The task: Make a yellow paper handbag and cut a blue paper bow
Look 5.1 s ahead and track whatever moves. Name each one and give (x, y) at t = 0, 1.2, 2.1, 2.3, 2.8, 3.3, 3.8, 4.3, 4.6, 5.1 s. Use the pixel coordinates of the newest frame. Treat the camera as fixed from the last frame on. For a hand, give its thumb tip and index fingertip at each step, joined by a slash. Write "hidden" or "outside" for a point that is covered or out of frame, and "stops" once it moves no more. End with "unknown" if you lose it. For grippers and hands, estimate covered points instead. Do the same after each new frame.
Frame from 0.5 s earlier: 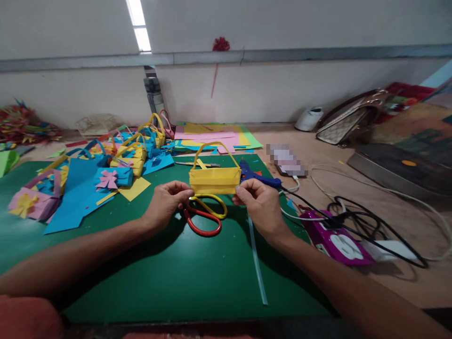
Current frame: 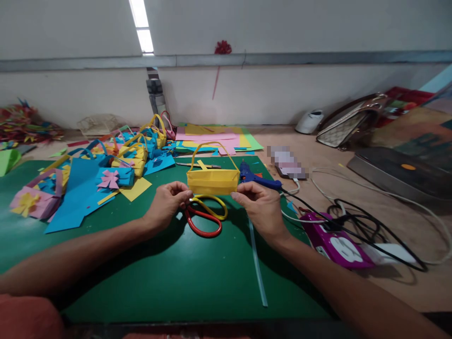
yellow paper handbag: (213, 182) (212, 183) (209, 185) (209, 185) (207, 189) (208, 189) (207, 198) (207, 198) (207, 198) (208, 192)
left hand: (195, 192)/(190, 194) (192, 185)/(196, 195) (192, 193)/(192, 193) (192, 194)/(192, 195) (191, 191)/(193, 192) (190, 198)/(191, 198) (198, 208)/(197, 211) (197, 207)/(196, 209) (193, 199)/(191, 201) (191, 189)/(189, 197)
right hand: (232, 191)/(234, 193) (232, 190)/(236, 198) (234, 183)/(233, 190) (232, 188)/(227, 198) (225, 202)/(220, 197) (228, 197)/(224, 210) (224, 216)/(221, 229) (226, 208)/(227, 227) (231, 209)/(229, 224) (238, 204)/(235, 213)

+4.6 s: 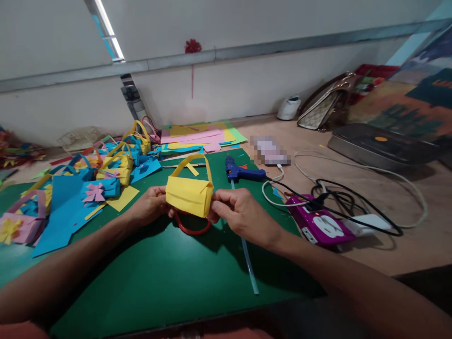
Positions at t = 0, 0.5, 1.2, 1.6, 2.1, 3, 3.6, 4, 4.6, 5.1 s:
yellow paper handbag: (189, 196) (191, 190) (178, 200) (174, 213) (174, 211) (196, 181) (188, 180) stops
left hand: (177, 199)/(177, 201) (175, 190)/(174, 198) (162, 181)/(186, 178) (162, 182)/(189, 184) (173, 180)/(179, 183) (180, 174)/(182, 168) (178, 176)/(179, 178) (175, 175)/(178, 177) (171, 176)/(170, 178) (169, 175)/(173, 173)
right hand: (212, 203)/(211, 218) (221, 197)/(218, 206) (203, 211)/(203, 208) (189, 236)/(198, 227) (176, 251)/(177, 212) (199, 170)/(203, 167) (191, 167)/(196, 166) (194, 169)/(195, 169) (195, 169)/(197, 173) (198, 168)/(198, 172)

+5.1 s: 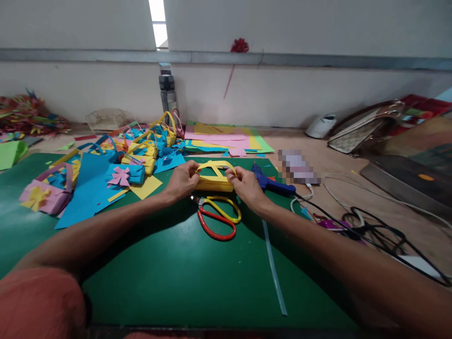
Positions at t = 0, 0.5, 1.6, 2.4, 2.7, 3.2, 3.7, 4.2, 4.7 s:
yellow paper handbag: (214, 183) (217, 183) (217, 180) (205, 179) (206, 177) (205, 174) (208, 172) (207, 174) (205, 169)
left hand: (196, 174)/(200, 173) (195, 175)/(199, 175) (198, 175)/(197, 180) (197, 172)/(194, 174) (193, 173)/(190, 164) (190, 172)/(189, 164) (190, 171)/(191, 165) (196, 174)/(196, 166) (212, 187)/(212, 180)
right hand: (228, 173)/(226, 177) (234, 175)/(237, 182) (225, 175)/(227, 174) (218, 170)/(222, 175) (219, 171)/(221, 174) (218, 167)/(218, 170) (226, 172)/(220, 168) (231, 175)/(221, 174) (187, 155)/(189, 154)

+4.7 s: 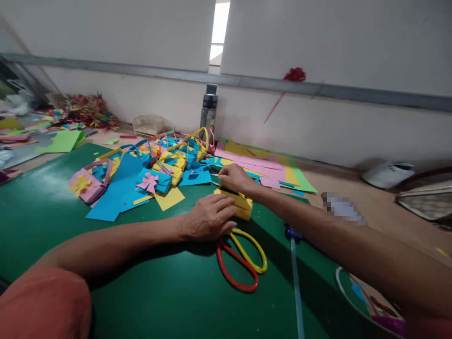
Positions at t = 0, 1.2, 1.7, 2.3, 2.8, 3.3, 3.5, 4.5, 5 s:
yellow paper handbag: (236, 204) (232, 196) (232, 197) (226, 195) stops
red and yellow handled scissors: (233, 250) (233, 250) (233, 250) (236, 250) (207, 227) (176, 208) (180, 207) (179, 214) (179, 214)
curled blue paper piece: (198, 176) (207, 166) (218, 142) (264, 169) (255, 195) (276, 241) (249, 250) (128, 215) (114, 220)
long blue paper sheet: (117, 186) (117, 186) (117, 186) (117, 186) (117, 186) (117, 186) (117, 186) (124, 182) (127, 141)
left hand: (237, 222)/(237, 213) (229, 210)/(230, 205) (219, 191)/(222, 186) (246, 303)/(244, 280) (216, 259)/(212, 244) (194, 228)/(190, 217) (182, 214)/(179, 210) (121, 152)/(130, 148) (112, 122)/(120, 110)
right hand: (213, 176)/(216, 174) (229, 150)/(231, 146) (233, 130)/(230, 126) (291, 159)/(289, 139) (294, 172)/(299, 150) (323, 220)/(330, 203) (297, 225)/(306, 198) (146, 172)/(147, 166) (161, 185)/(163, 168)

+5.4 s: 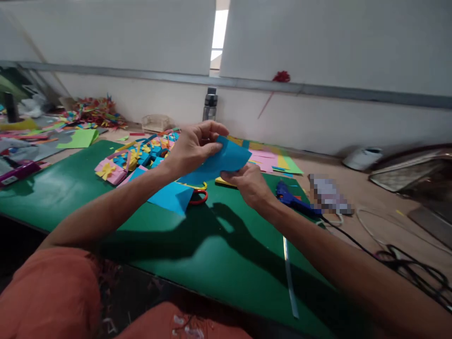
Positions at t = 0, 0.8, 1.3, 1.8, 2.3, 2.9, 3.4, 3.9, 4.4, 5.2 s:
curled blue paper piece: (167, 194) (173, 203) (207, 200) (277, 194) (269, 202) (281, 180) (214, 180) (166, 179) (136, 186) (136, 186)
long blue paper sheet: (216, 161) (234, 210) (252, 210) (270, 225) (265, 228) (255, 223) (253, 229) (252, 237) (243, 236) (246, 235)
left hand: (221, 147)/(228, 137) (165, 198)/(178, 192) unknown
right hand: (217, 173)/(218, 163) (237, 212)/(241, 211) (259, 214)/(255, 206) (275, 204)/(277, 214) (270, 208)/(292, 224) (266, 210)/(276, 224) (262, 215)/(267, 224) (260, 219)/(268, 221) (254, 214)/(250, 211) (256, 243)/(264, 253)

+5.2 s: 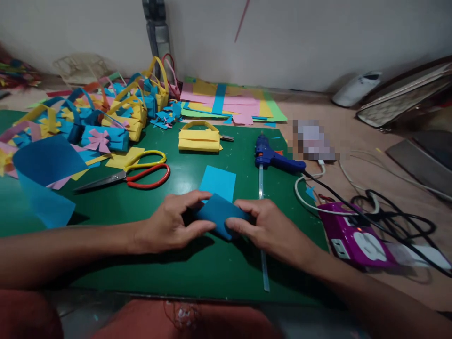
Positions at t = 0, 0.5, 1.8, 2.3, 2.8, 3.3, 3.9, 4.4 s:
left hand: (212, 221)/(216, 201) (203, 221)/(206, 177) (214, 269)/(216, 228) (211, 265)/(216, 228) (210, 269)/(216, 227) (208, 266)/(214, 225) (213, 262)/(205, 226) (214, 266)/(208, 224)
right hand: (225, 219)/(234, 229) (225, 198)/(220, 186) (221, 197)/(214, 187) (241, 185)/(231, 182) (239, 196)/(228, 198) (237, 196)/(228, 197) (237, 196)/(228, 197) (234, 195)/(228, 196)

